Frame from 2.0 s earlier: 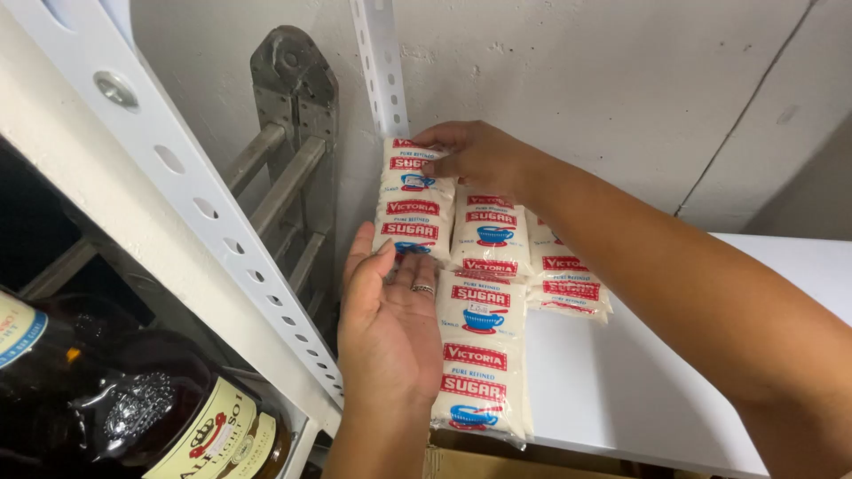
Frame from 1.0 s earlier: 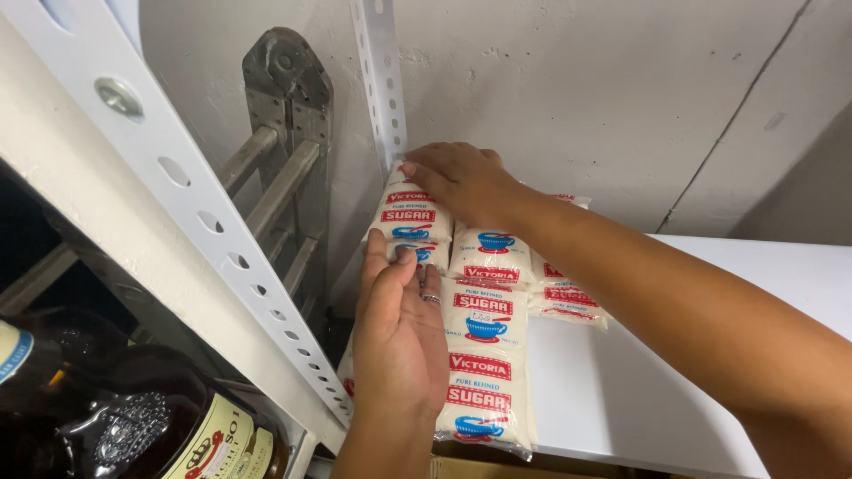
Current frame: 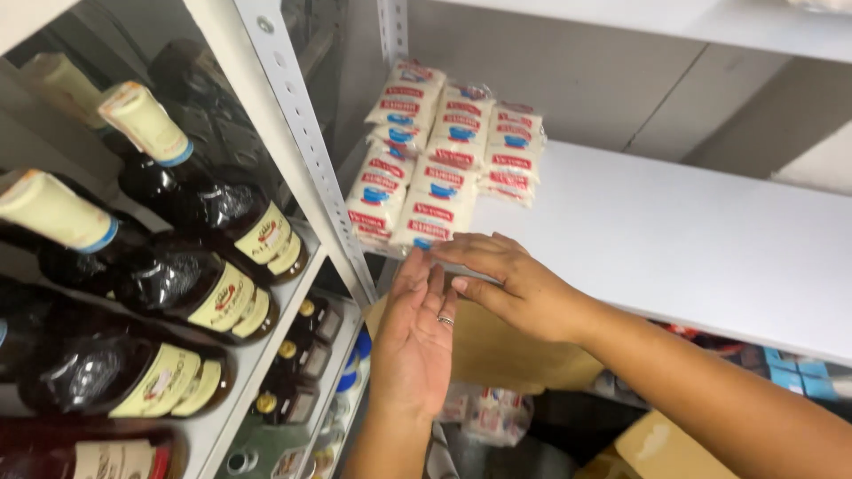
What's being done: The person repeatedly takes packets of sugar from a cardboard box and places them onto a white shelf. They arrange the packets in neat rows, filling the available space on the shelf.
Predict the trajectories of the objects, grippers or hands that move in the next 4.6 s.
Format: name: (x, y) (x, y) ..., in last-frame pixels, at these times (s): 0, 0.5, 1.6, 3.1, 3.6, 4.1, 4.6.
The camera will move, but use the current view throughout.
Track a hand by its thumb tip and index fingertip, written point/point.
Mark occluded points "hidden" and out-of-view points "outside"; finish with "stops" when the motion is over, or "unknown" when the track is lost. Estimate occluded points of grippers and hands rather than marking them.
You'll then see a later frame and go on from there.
left hand: (410, 290)/(419, 247) (558, 453)/(577, 421) outside outside outside outside outside
right hand: (463, 287)/(436, 251) outside/(601, 456) outside outside outside outside outside

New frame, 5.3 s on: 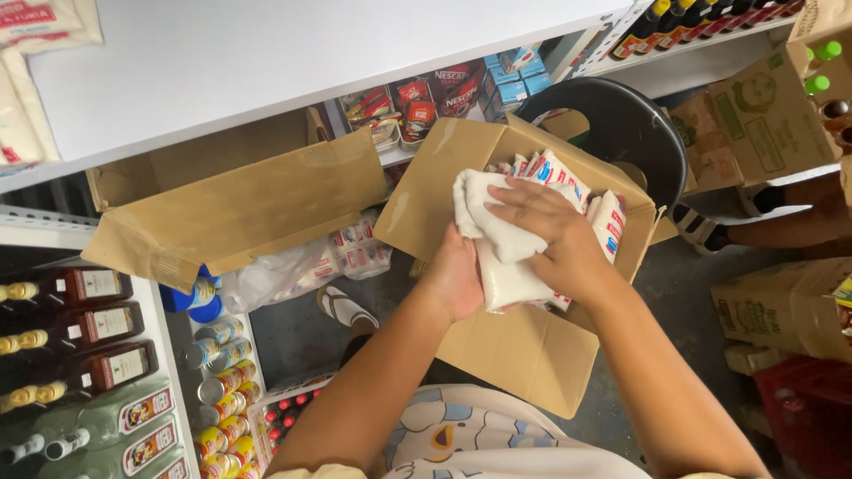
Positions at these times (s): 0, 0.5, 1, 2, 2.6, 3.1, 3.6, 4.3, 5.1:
white Victoria sugar packet: (509, 259) (484, 224) (471, 232) (298, 270) (104, 288) outside outside outside outside
white wiping cloth: (495, 216) (513, 295) (547, 263) (478, 292) hidden hidden hidden hidden hidden
left hand: (459, 206)/(511, 203) (456, 198)/(495, 200) (438, 201)/(477, 199) (292, 249)/(311, 215) (160, 323)/(130, 298) (17, 294)/outside outside outside outside
right hand: (531, 250)/(489, 214) (511, 328)/(494, 300) (548, 280)/(540, 250) (328, 277)/(323, 233) (162, 254)/(156, 248) (24, 192)/(4, 160) outside outside outside

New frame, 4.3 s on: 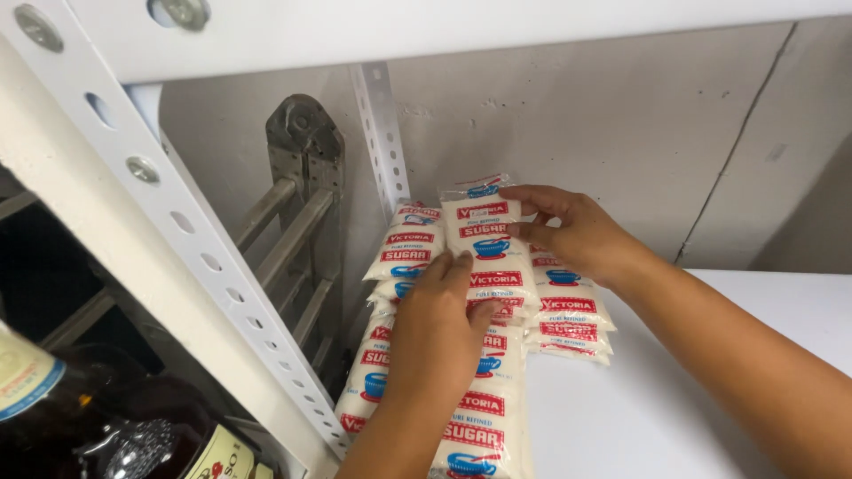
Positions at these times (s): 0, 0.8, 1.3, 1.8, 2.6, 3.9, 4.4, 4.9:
white Victoria sugar packet: (489, 247) (497, 248) (495, 263) (538, 291) hidden hidden hidden hidden
left hand: (491, 305)/(464, 256) (488, 295)/(473, 257) (488, 327)/(473, 286) outside outside outside outside outside
right hand: (514, 230)/(501, 197) (522, 230)/(516, 204) (531, 261)/(525, 223) outside outside outside outside unknown

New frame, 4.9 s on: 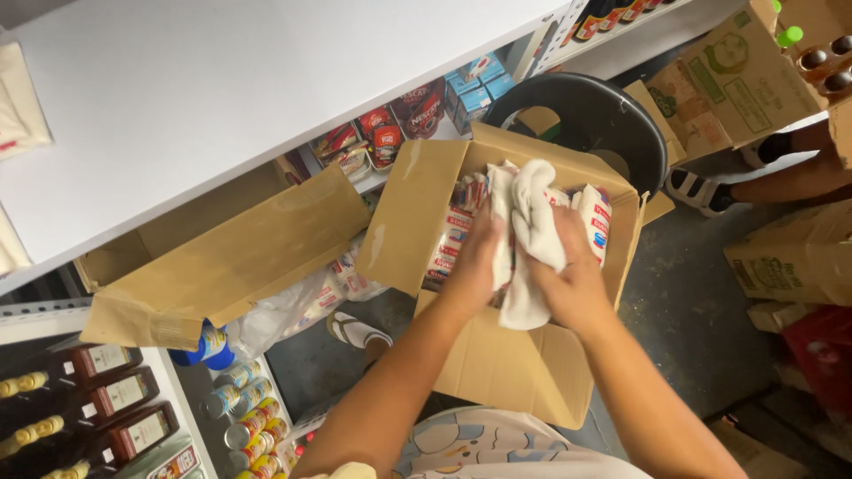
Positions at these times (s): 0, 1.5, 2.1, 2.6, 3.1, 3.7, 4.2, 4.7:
white Victoria sugar packet: (502, 226) (492, 238) (462, 253) (487, 272) (459, 246) (441, 247) (417, 255) (350, 274)
white wiping cloth: (532, 242) (528, 284) (535, 309) (454, 228) (476, 307) (531, 283) (487, 327) (487, 327)
left hand: (497, 218)/(505, 187) (450, 228)/(475, 197) (421, 236)/(465, 221) (424, 232)/(484, 223) (422, 220)/(468, 207) (403, 227)/(447, 208) (398, 243)/(426, 221) (339, 311)/(329, 281)
right hand: (528, 258)/(535, 213) (502, 310)/(528, 245) (527, 295)/(523, 268) (486, 248)/(458, 210) (490, 340)/(467, 298) (530, 315)/(538, 269) (474, 261)/(457, 228) (383, 246)/(362, 248)

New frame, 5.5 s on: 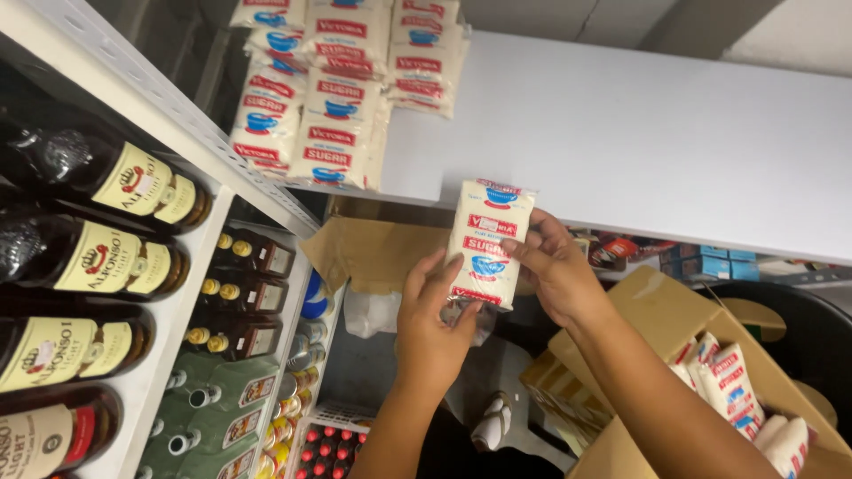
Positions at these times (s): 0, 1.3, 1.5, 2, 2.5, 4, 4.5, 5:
white Victoria sugar packet: (489, 245) (429, 42) (428, 38) (426, 42) (427, 62) hidden hidden hidden
left hand: (477, 305)/(459, 257) (393, 87)/(404, 69) (390, 85)/(399, 69) (385, 88)/(396, 69) (397, 108)/(403, 88) (699, 446)/(696, 418) (715, 396)/(686, 369) (734, 378)/(743, 358)
right hand: (508, 243)/(508, 211) (463, 37)/(473, 11) (460, 37)/(469, 15) (457, 42)/(466, 28) (469, 66)/(483, 45) (681, 458)/(729, 436) outside/(747, 462) (742, 460)/(739, 447)

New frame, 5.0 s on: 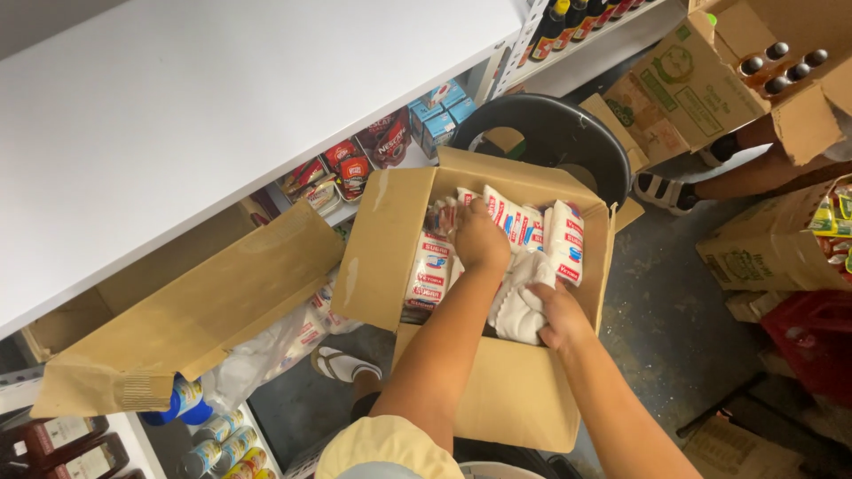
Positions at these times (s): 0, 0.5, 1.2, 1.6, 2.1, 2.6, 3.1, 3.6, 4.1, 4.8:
white Victoria sugar packet: hidden (525, 253) (433, 293) (421, 285) (407, 293) (434, 297) (446, 300) (409, 318) (440, 332) (410, 314)
white wiping cloth: (522, 297) (474, 277) (514, 244) (424, 298) (418, 384) (467, 350) (475, 390) (549, 260) (433, 301) (418, 387)
left hand: (489, 222)/(481, 203) (527, 309)/(538, 274) (381, 278)/(437, 250) (386, 295)/(427, 265) (356, 290)/(421, 258) (395, 310)/(395, 250) (374, 283)/(387, 258) (357, 294)/(413, 270) (382, 294)/(439, 271) (370, 303)/(422, 283)
right hand: (528, 284)/(528, 270) (564, 249)/(523, 241) (521, 269)/(520, 206) (419, 351)/(379, 299) (434, 436)/(378, 397) (459, 345)/(459, 288) (496, 338)/(471, 292) (553, 250)/(557, 222) (452, 323)/(437, 270) (442, 419)/(397, 390)

